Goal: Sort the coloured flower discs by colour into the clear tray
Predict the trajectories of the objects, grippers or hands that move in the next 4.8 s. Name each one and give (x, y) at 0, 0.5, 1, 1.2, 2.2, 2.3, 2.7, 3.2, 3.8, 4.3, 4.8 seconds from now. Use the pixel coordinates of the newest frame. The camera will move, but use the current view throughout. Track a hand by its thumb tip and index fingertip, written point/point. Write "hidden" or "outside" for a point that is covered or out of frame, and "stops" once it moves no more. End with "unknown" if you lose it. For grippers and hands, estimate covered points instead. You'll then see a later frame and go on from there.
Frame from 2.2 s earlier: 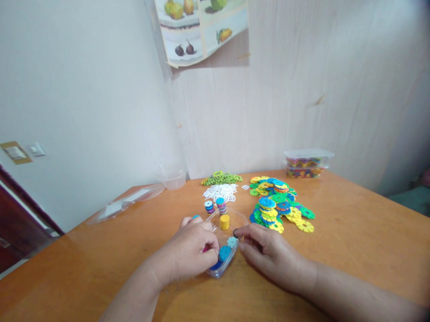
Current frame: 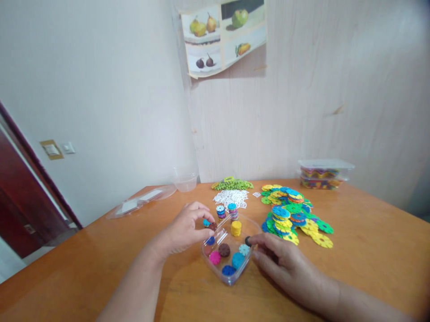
brown flower disc: (213, 226) (223, 246) (228, 256) stops
dark blue flower disc: (210, 241) (210, 241) (210, 241) (210, 241) (204, 236) (203, 229) (231, 250) (233, 264) (236, 269) (237, 268) (242, 279)
left hand: (212, 233)/(214, 227) (221, 255)/(227, 242) (205, 235)/(206, 235) (208, 243)/(211, 242) (204, 234)/(203, 232) (204, 227)/(203, 226) (229, 246)/(231, 247) (229, 259)/(235, 264) (232, 264)/(236, 277) (231, 263)/(235, 268) (205, 213)/(203, 219)
right hand: (257, 255)/(249, 248) (257, 255)/(249, 249) (258, 252)/(250, 247) (259, 248)/(251, 244) stops

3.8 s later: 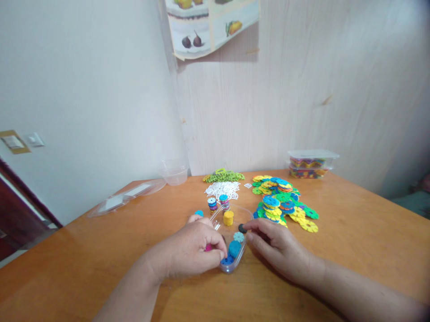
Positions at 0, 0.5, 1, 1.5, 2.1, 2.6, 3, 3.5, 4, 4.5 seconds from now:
clear plastic tray: (228, 239) (228, 239) (224, 242) (223, 248) (224, 246) (226, 249) stops
dark blue flower disc: (227, 259) (228, 258) (234, 269) stops
teal flower disc: (200, 214) (200, 214) (200, 214) (200, 214) (200, 214) (200, 214) (200, 214) (199, 215) (199, 215) (218, 226)
left hand: (222, 255)/(227, 268) (222, 255)/(226, 259) (194, 206)/(193, 213) (191, 211)/(192, 213) (196, 210)/(197, 215) (192, 210)/(194, 215) (189, 221)/(192, 219) (194, 222)/(197, 222) (193, 222)/(195, 223) (193, 222)/(194, 225)
right hand: (250, 236)/(244, 233) (251, 237)/(245, 234) (250, 235)/(246, 236) (249, 235)/(248, 239) (251, 229)/(247, 227) (247, 213)/(245, 214) (202, 215)/(200, 209) (198, 223)/(197, 213) (199, 219)/(198, 213) (222, 235)/(215, 227)

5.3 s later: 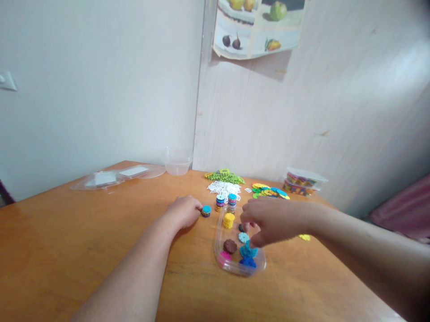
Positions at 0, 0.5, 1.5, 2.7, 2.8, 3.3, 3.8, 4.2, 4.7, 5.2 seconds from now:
teal flower disc: (206, 209) (206, 209) (233, 221) (251, 247) (251, 247) (251, 247) (251, 247) hidden hidden hidden
teal flower disc: hidden hidden (205, 210) (205, 210) (205, 210) (205, 211) (229, 218) (249, 239) (248, 243) (251, 247)
right hand: (253, 246)/(246, 233) (211, 210)/(209, 205) (237, 230)/(230, 220) (212, 211)/(209, 205) (208, 214)/(206, 207) (208, 214)/(206, 208) (235, 226)/(228, 217) (255, 247)/(245, 236) (256, 241)/(242, 244) (256, 238)/(243, 239)

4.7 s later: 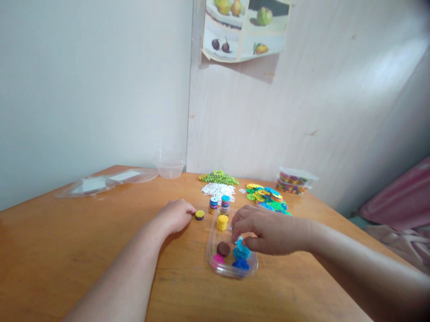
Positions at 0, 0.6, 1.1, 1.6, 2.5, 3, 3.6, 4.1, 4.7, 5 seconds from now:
yellow flower disc: (200, 213) (200, 213) (200, 213) (199, 214) (225, 216) (222, 219) stops
right hand: (249, 243)/(235, 246) (248, 239)/(236, 241) (208, 214)/(205, 208) (201, 218)/(197, 212) (230, 221)/(224, 214) (231, 220)/(226, 215) (221, 215)/(220, 215) (204, 213)/(200, 209) (201, 216)/(201, 211) (207, 214)/(204, 209)

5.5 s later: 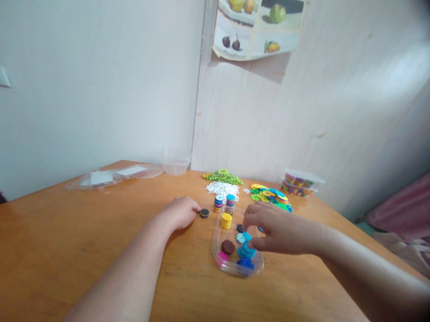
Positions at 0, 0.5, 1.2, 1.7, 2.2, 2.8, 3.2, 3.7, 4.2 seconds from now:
teal flower disc: (247, 237) (247, 243) (250, 247) stops
black flower disc: (204, 212) (204, 212) (204, 212) (204, 212) (203, 213) (220, 203) (241, 221) (241, 228) (241, 228)
right hand: (251, 243)/(244, 236) (253, 242)/(243, 241) (233, 219)/(227, 216) (209, 214)/(204, 206) (207, 216)/(204, 211) (229, 208)/(222, 206) (248, 224)/(240, 220) (247, 224)/(241, 221) (216, 210)/(213, 208)

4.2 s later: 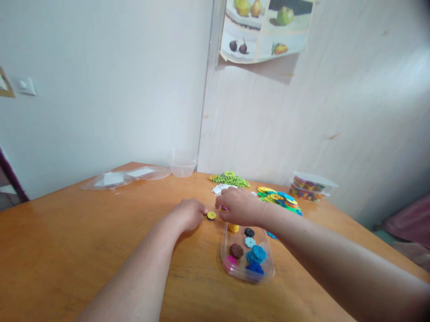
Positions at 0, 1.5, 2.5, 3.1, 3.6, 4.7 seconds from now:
yellow flower disc: (211, 215) (236, 218) (234, 222) stops
light blue flower disc: hidden (211, 215) (211, 215) (211, 214) (228, 217) (256, 248)
right hand: (224, 213)/(220, 210) (242, 220)/(235, 214) (217, 212)/(216, 208) (212, 217)/(212, 213) (235, 221)/(226, 215) (262, 256)/(254, 247)

